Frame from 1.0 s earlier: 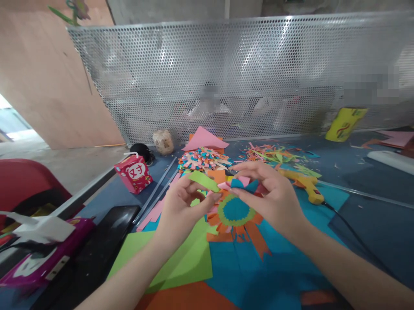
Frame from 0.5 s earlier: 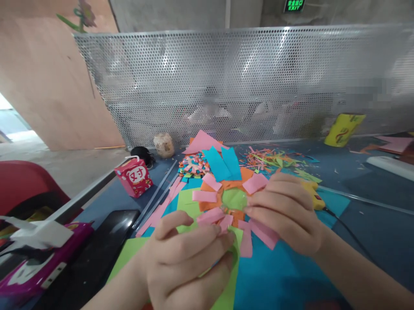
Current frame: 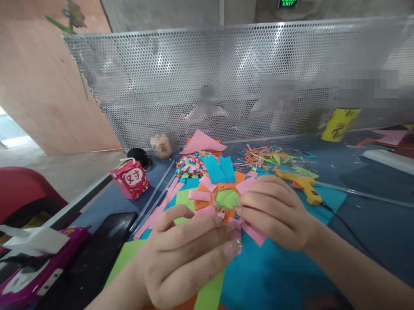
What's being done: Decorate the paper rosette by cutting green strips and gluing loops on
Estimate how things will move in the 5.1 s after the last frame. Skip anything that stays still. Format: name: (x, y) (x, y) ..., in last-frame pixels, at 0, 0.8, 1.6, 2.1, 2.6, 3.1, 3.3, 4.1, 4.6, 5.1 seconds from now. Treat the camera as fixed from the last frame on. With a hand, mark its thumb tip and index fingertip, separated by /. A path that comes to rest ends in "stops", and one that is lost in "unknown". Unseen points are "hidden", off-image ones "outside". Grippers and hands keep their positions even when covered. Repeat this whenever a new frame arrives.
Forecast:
multicolored paper rosette: (227, 200) (224, 201) (237, 176) (229, 212) (224, 218) (223, 219) (223, 220) (223, 210) (234, 181) (224, 186)
green paper strip: hidden (197, 176) (245, 128) (194, 179) (190, 187) (190, 188) (190, 188) (192, 183) (202, 198) (227, 226)
left hand: (206, 249)/(240, 242) (200, 206)/(173, 164) (181, 178)/(168, 163) (184, 180)/(187, 178) (186, 181)/(192, 165) (204, 197)/(191, 165) (204, 199)/(191, 165) (181, 180)/(171, 165) (189, 184)/(186, 174) (194, 188)/(194, 180)
right hand: (252, 216)/(241, 217) (235, 202)/(234, 189) (249, 176)/(258, 161) (233, 198)/(234, 177) (226, 204)/(231, 184) (225, 206)/(230, 184) (225, 206)/(230, 184) (227, 199)/(232, 181) (248, 191)/(238, 198) (247, 192)/(243, 200)

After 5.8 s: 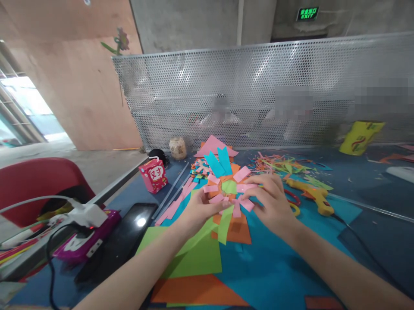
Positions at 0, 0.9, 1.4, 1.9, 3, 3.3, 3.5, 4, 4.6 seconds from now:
multicolored paper rosette: (229, 187) (209, 175) (211, 176) (221, 181) (208, 176) (207, 176) stops
yellow hot glue gun: (313, 193) (313, 193) (313, 193) (313, 193) (304, 187) (306, 163) (269, 165) (243, 183) (247, 181)
green paper strip: (224, 225) (219, 201) (224, 200) (232, 212) (221, 203) (220, 202) (221, 204) (221, 206) (219, 203)
left hand: (232, 204)/(229, 191) (209, 182)/(208, 183) (212, 183)/(210, 182) (223, 190)/(219, 184) (210, 184)/(207, 180) (211, 184)/(207, 183) (212, 185)/(208, 185) (212, 186)/(209, 186) (209, 185)/(207, 183)
right hand: (246, 196)/(243, 200) (243, 188)/(246, 185) (228, 213)/(234, 220) (228, 198)/(230, 211) (294, 181)/(324, 192) (299, 167)/(316, 174) (266, 174)/(285, 171) (248, 191)/(257, 192) (253, 190)/(262, 194)

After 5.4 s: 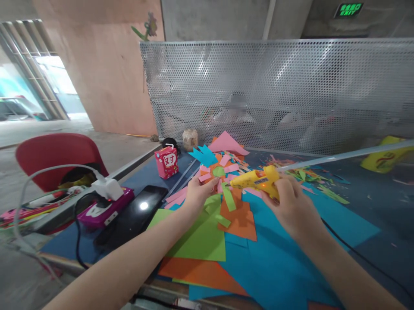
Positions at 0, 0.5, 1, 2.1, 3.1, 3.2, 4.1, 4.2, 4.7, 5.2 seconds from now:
multicolored paper rosette: (218, 172) (220, 173) (220, 174) (232, 178) (258, 178) (260, 176) (256, 193) (257, 194) (259, 195) (259, 196)
yellow hot glue gun: (259, 181) (259, 179) (257, 180) hidden (340, 201) stops
green paper strip: (228, 198) (229, 199) (229, 199) (229, 203) (261, 148) (264, 145) (243, 182) (243, 183) (244, 185) (242, 189)
left hand: (222, 178)/(218, 176) (223, 180)/(220, 177) (224, 181)/(220, 176) (229, 182)/(228, 182) (239, 194)/(235, 186) (238, 190)/(232, 183) (241, 209)/(250, 189) (242, 210)/(250, 184) (238, 209)/(248, 179) (236, 209)/(247, 177)

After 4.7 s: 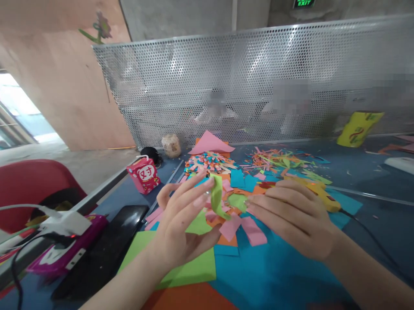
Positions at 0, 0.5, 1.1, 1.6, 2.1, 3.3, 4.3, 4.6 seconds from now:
multicolored paper rosette: (237, 203) (238, 204) (240, 199) (240, 198) (238, 206) (235, 198) (241, 196) (242, 196)
green paper strip: (217, 196) (217, 200) (219, 217) (219, 217) (213, 186) (217, 176) (216, 207) (217, 207)
left hand: (219, 222)/(211, 195) (217, 221)/(216, 189) (214, 222)/(221, 209) (209, 220)/(221, 217) (211, 201)/(207, 172) (195, 180)/(198, 170) (220, 203)/(210, 221) (220, 204)/(209, 223)
right hand: (266, 215)/(249, 209) (265, 221)/(249, 214) (267, 216)/(253, 210) (267, 213)/(253, 208) (252, 201)/(248, 194) (249, 195)/(248, 191) (253, 219)/(248, 219) (252, 219)/(248, 218)

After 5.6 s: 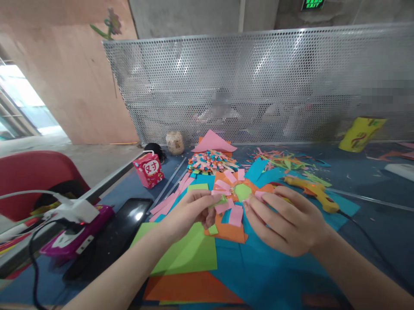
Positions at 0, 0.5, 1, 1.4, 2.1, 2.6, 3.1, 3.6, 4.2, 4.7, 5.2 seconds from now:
multicolored paper rosette: (242, 193) (246, 188) (255, 175) (239, 205) (235, 215) (241, 195) (242, 192) (242, 191) (246, 185) (242, 187) (242, 186)
green paper strip: (221, 200) (220, 195) (250, 144) (221, 176) (214, 190) (228, 170) (230, 167) (230, 167) (238, 162) hidden hidden
left hand: (223, 197)/(218, 211) (216, 190)/(206, 212) (206, 180)/(201, 174) (206, 177)/(204, 172) (212, 185)/(208, 182) (207, 180)/(203, 175) (208, 181)/(202, 176) (208, 183)/(205, 171) (199, 193)/(200, 192) (206, 228)/(215, 217) (203, 225)/(215, 213)
right hand: (251, 216)/(246, 213) (253, 207)/(249, 206) (269, 174)/(276, 175) (248, 194)/(254, 192) (242, 205)/(244, 199) (249, 186)/(261, 189) (250, 185)/(262, 187) (251, 183)/(262, 188) (257, 177)/(270, 182) stops

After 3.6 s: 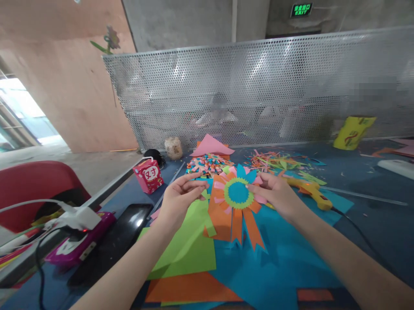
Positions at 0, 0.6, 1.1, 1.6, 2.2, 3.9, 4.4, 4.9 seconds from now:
multicolored paper rosette: (238, 193) (242, 186) (238, 188) (239, 188) (237, 190) (232, 215) stops
yellow hot glue gun: (310, 189) (310, 189) (310, 189) (310, 189) (310, 189) (291, 178) (293, 179) (255, 172)
green paper strip: (226, 170) (233, 164) hidden hidden hidden (226, 229) stops
green paper strip: (209, 224) (209, 224) (209, 224) (209, 224) (209, 224) hidden (229, 196) (210, 191)
left hand: (205, 186)/(202, 175) (196, 196)/(197, 195) (205, 230)/(214, 220) (202, 227)/(214, 215) (176, 274)/(185, 226) unknown
right hand: (245, 185)/(257, 188) (251, 178)/(265, 183) (249, 181)/(260, 185) (250, 180)/(261, 183) (249, 183)/(260, 185) (282, 176)/(289, 175) (294, 179)/(303, 186) (253, 182)/(268, 176)

